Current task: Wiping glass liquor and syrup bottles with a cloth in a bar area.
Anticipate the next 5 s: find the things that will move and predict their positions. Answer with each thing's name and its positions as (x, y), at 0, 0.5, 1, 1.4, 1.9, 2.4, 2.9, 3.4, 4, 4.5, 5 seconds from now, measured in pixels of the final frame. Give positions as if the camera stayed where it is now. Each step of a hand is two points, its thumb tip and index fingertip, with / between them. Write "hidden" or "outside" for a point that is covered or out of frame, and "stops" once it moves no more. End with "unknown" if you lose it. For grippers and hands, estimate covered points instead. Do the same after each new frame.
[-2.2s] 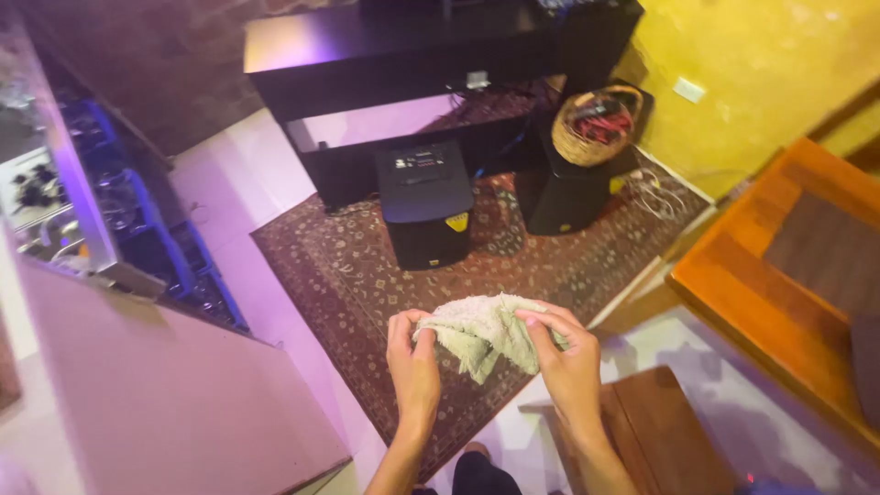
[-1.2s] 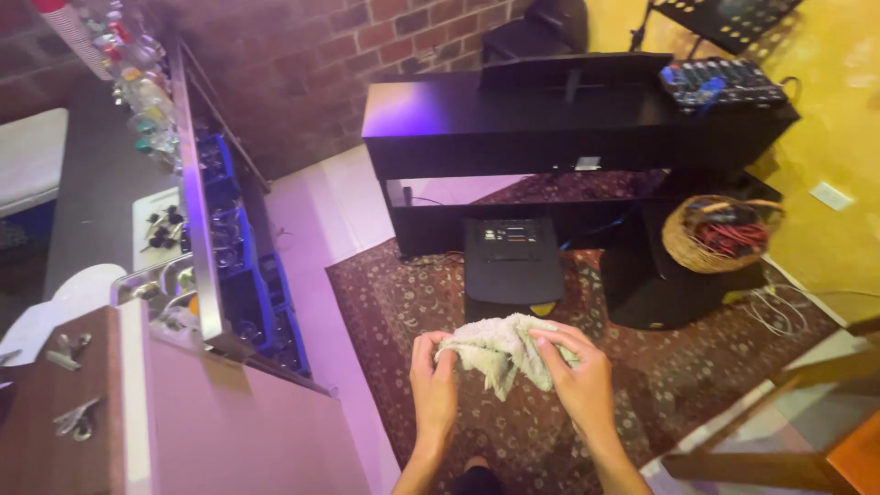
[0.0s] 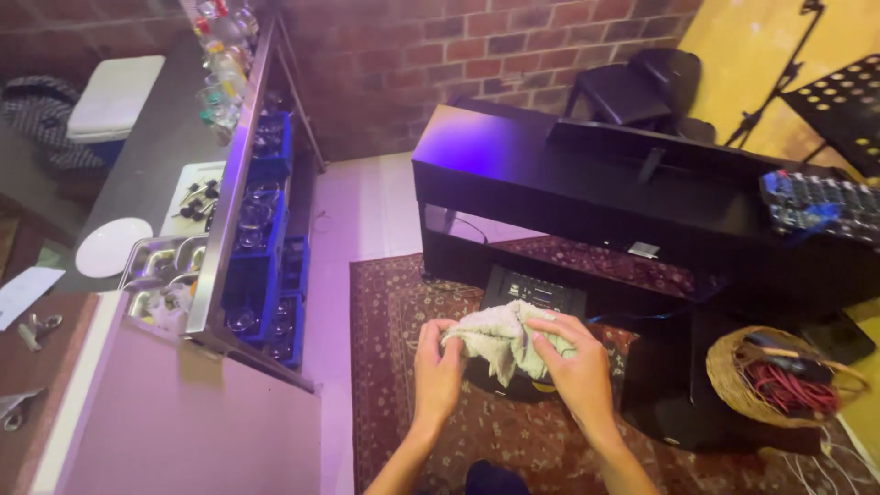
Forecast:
pale cleaning cloth: (505, 338) (488, 301) (398, 232) (349, 193) (334, 158) (337, 117) (336, 100) (332, 79) (313, 62) stops
left hand: (454, 338)/(456, 330) (443, 309)/(443, 303) (360, 245)/(360, 238) (317, 208)/(317, 203) (303, 169)/(305, 167) (307, 128)/(310, 127) (319, 103)/(312, 104) (313, 73)/(321, 76) (305, 60)/(308, 59) (249, 36)/(226, 20) (224, 41)/(184, 32)
right hand: (536, 337)/(532, 321) (518, 297)/(513, 283) (421, 230)/(417, 218) (371, 188)/(369, 178) (354, 148)/(351, 139) (352, 111)/(349, 102) (347, 98)/(345, 82) (342, 80)/(344, 65) (309, 60)/(329, 47) (314, 60)/(322, 51) (312, 52)/(321, 46)

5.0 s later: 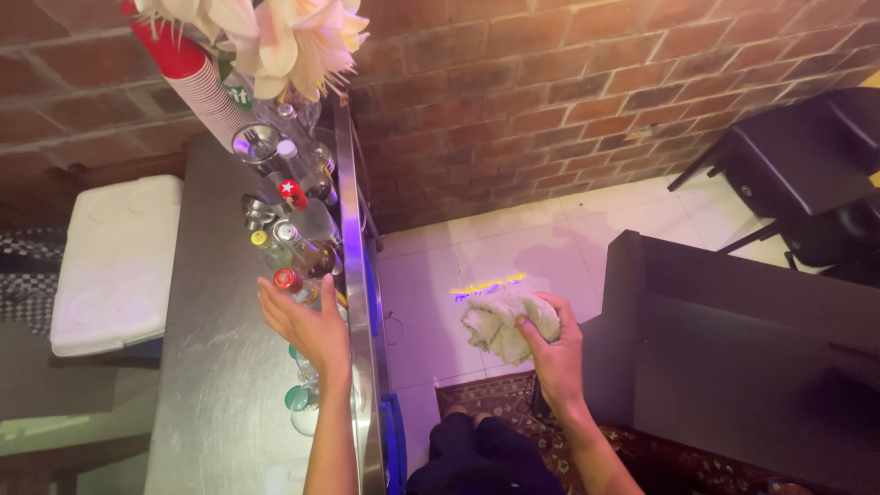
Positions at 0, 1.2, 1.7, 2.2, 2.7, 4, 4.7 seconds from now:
pale cleaning cloth: (510, 325) (497, 326) (497, 326) (494, 326) (493, 323) (420, 316) (381, 321)
clear liquor bottle with red cap and yellow label: (314, 297) (312, 297) (312, 298) (310, 298) (310, 298) (302, 310) (296, 301)
left hand: (332, 278)/(258, 280) (307, 277)/(290, 280) (305, 278)/(289, 282) (309, 277)/(264, 276) (391, 297)/(361, 277) (324, 315)/(289, 299) (304, 292)/(276, 279)
right hand: (518, 317)/(530, 298) (505, 320)/(516, 301) (504, 320)/(515, 302) (502, 321)/(512, 303) (500, 318)/(513, 299) (428, 314)/(438, 297) (392, 319)/(403, 305)

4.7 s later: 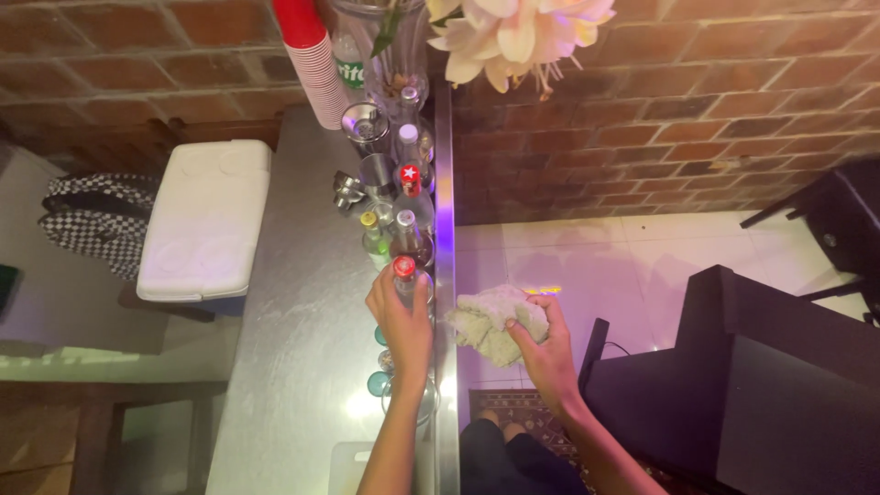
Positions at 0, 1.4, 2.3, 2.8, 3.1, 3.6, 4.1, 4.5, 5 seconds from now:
pale cleaning cloth: (496, 322) (509, 329) (576, 314) (600, 324) (596, 326) (589, 325) (604, 334) (629, 301) (611, 316)
clear liquor bottle with red cap and yellow label: (414, 289) (411, 284) (493, 300) (572, 314) (598, 332) (590, 327) (587, 317) (580, 307) (584, 296)
left hand: (425, 281)/(398, 264) (415, 266)/(402, 257) (497, 269)/(488, 259) (593, 278)/(584, 270) (614, 294)/(607, 283) (599, 285)/(594, 279) (598, 284)/(593, 280) (596, 283)/(593, 281) (611, 262)/(610, 254)
right hand: (508, 322)/(521, 309) (523, 325)/(535, 314) (619, 334)/(616, 328) (560, 372)/(600, 330) (625, 320)/(585, 304) (610, 318)/(574, 308) (596, 352)/(603, 317) (576, 341)/(606, 306) (544, 344)/(591, 288)

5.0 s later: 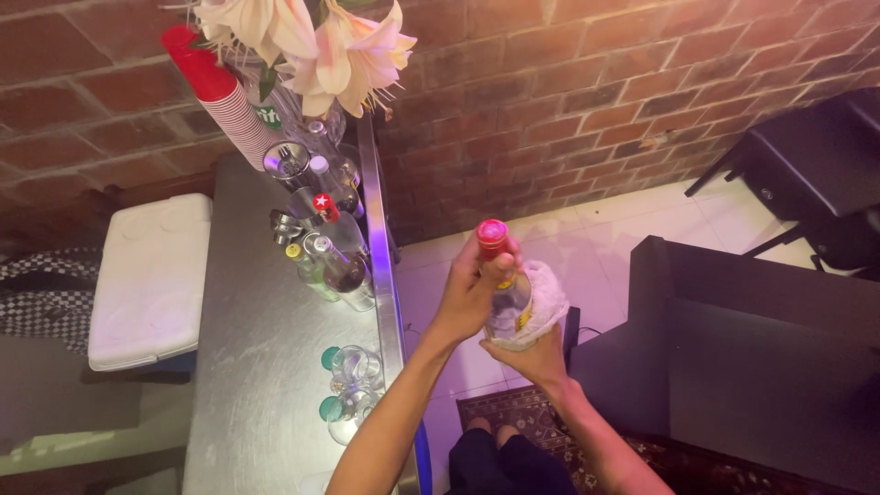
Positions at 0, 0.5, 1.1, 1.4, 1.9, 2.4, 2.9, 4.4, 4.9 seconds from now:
pale cleaning cloth: (540, 305) (550, 332) (604, 283) (578, 266) (609, 262) (664, 242) (574, 328) (598, 338) (594, 314)
clear liquor bottle with red cap and yellow label: (506, 292) (539, 285) (554, 307) (563, 334) (572, 316) (585, 324) (555, 276) (568, 296) (562, 315)
left hand: (510, 257)/(514, 249) (502, 306)/(517, 272) (555, 347)/(536, 298) (558, 347)/(559, 311) (567, 366)/(557, 303) (576, 376)/(564, 321) (542, 313)/(519, 282) (608, 250)/(584, 231) (598, 272)/(584, 264)
right hand: (483, 343)/(518, 282) (508, 339)/(529, 299) (565, 304)/(578, 261) (582, 283)/(575, 240) (595, 268)/(609, 236) (661, 224)/(661, 206) (545, 336)/(548, 321) (535, 358)/(563, 320) (547, 341)/(566, 286)

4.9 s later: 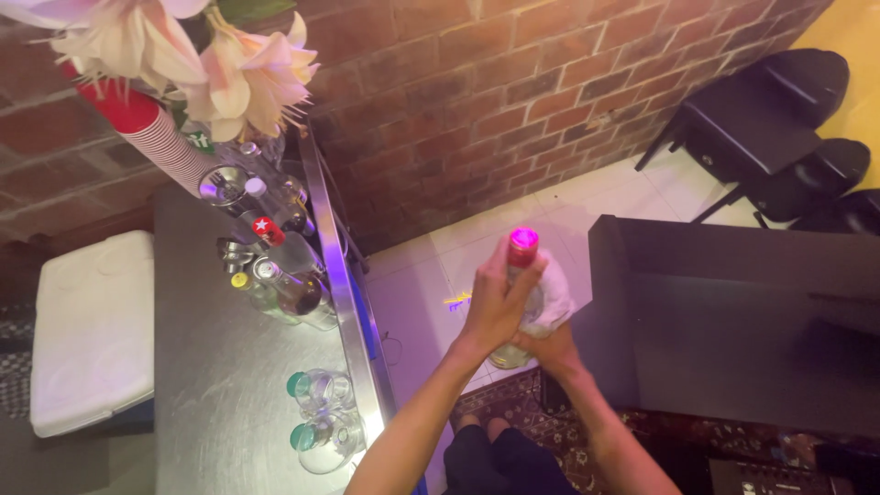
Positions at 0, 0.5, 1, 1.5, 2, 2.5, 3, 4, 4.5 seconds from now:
pale cleaning cloth: (550, 300) (550, 319) (545, 339) (547, 331) (526, 320) (481, 289) (440, 289) (366, 299) (356, 303)
clear liquor bottle with red cap and yellow label: (517, 305) (517, 306) (512, 295) (516, 304) (481, 309) (433, 297) (361, 302) (255, 321) (247, 331)
left hand: (543, 259)/(531, 253) (536, 255)/(530, 258) (515, 240)/(514, 244) (532, 267)/(512, 262) (485, 265)/(481, 254) (443, 266)/(431, 246) (365, 267)/(367, 253) (249, 292)/(257, 275) (239, 302)/(246, 283)
right hand: (507, 333)/(521, 276) (524, 355)/(524, 278) (557, 316)/(507, 304) (546, 316)/(523, 298) (518, 293)/(491, 279) (486, 287)/(471, 272) (431, 296)/(428, 267) (360, 317)/(362, 288) (348, 320)/(350, 292)

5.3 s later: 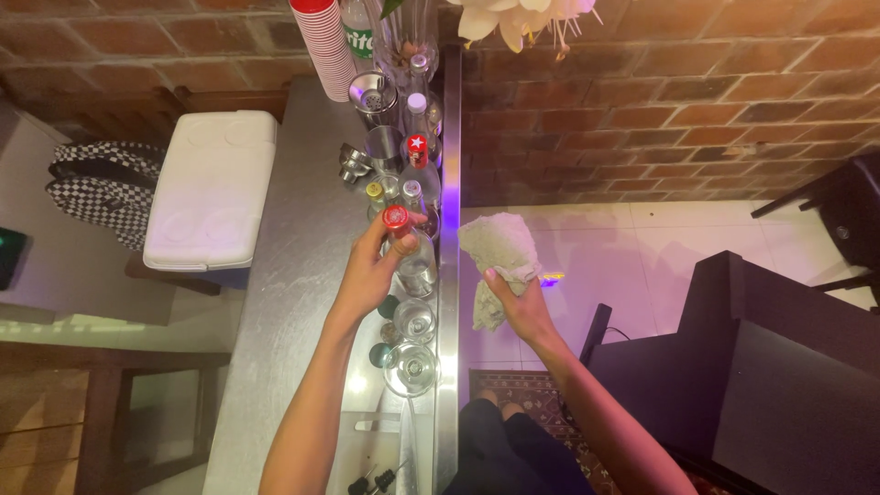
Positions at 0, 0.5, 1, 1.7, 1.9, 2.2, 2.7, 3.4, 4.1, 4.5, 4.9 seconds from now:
pale cleaning cloth: (499, 260) (499, 263) (490, 266) (477, 265) (475, 265) (473, 265) (473, 267) (483, 262) (486, 244) (482, 240) (482, 237)
left hand: (417, 236)/(420, 218) (418, 242)/(419, 222) (426, 251)/(426, 232) (429, 258)/(430, 239) (430, 260)/(431, 241) (429, 260)/(431, 242) (429, 260)/(432, 242) (409, 202)/(402, 186) (430, 218)/(421, 190) (438, 218)/(424, 196) (438, 217)/(425, 195)
right hand: (489, 274)/(491, 253) (489, 276)/(490, 256) (481, 281)/(482, 257) (464, 284)/(467, 255) (462, 282)/(463, 254) (458, 282)/(461, 253) (458, 283)/(461, 255) (472, 276)/(475, 252) (471, 260)/(473, 238) (466, 256)/(470, 230) (466, 254)/(470, 229)

